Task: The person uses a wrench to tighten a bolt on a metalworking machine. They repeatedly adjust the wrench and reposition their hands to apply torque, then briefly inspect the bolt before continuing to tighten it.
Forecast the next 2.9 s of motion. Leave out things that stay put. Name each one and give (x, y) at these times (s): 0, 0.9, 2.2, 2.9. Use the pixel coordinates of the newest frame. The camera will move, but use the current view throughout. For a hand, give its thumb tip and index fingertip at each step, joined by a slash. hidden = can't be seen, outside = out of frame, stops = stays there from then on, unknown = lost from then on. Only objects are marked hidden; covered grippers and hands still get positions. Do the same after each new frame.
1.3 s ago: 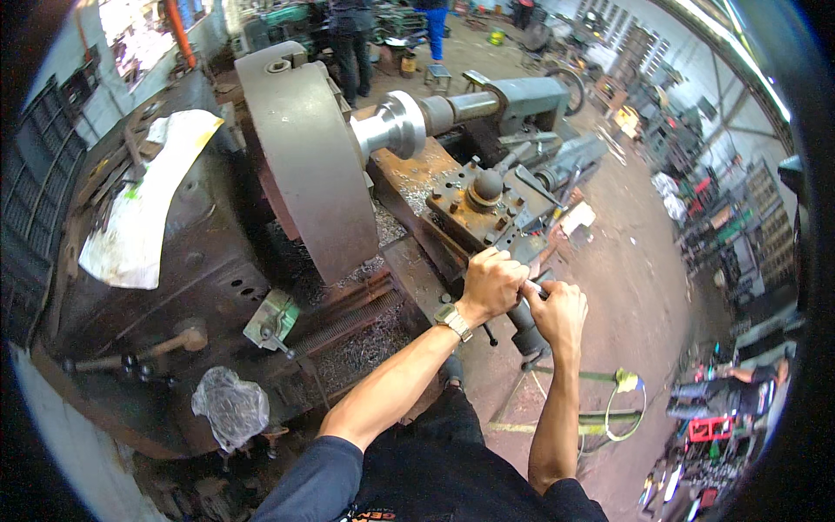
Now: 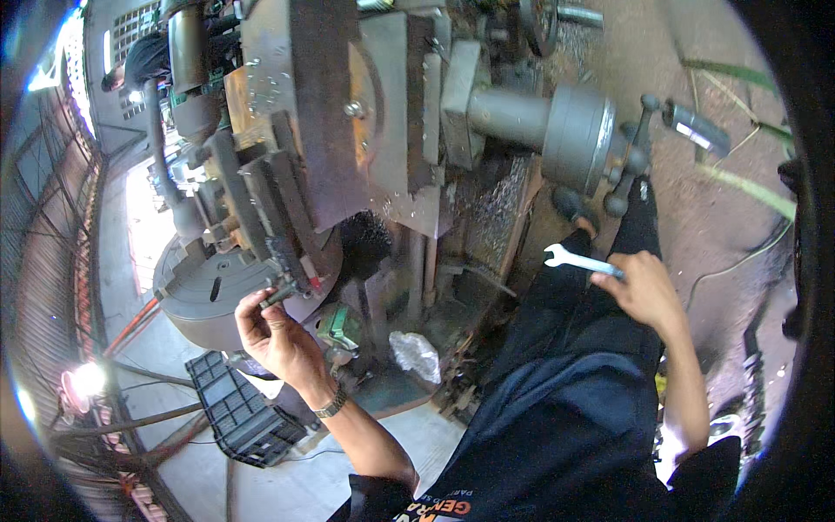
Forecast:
silver open-end wrench: (583, 262) (581, 256) (589, 244) (587, 241)
long threaded steel bolt: (277, 296) (252, 295) (266, 321) (282, 356)
left hand: (269, 306)/(261, 296) (242, 315)/(230, 292) (284, 329)/(225, 332) (297, 340)/(247, 358)
right hand: (597, 277)/(616, 278) (587, 271)/(598, 270) (598, 260)/(612, 257) (594, 254)/(609, 252)

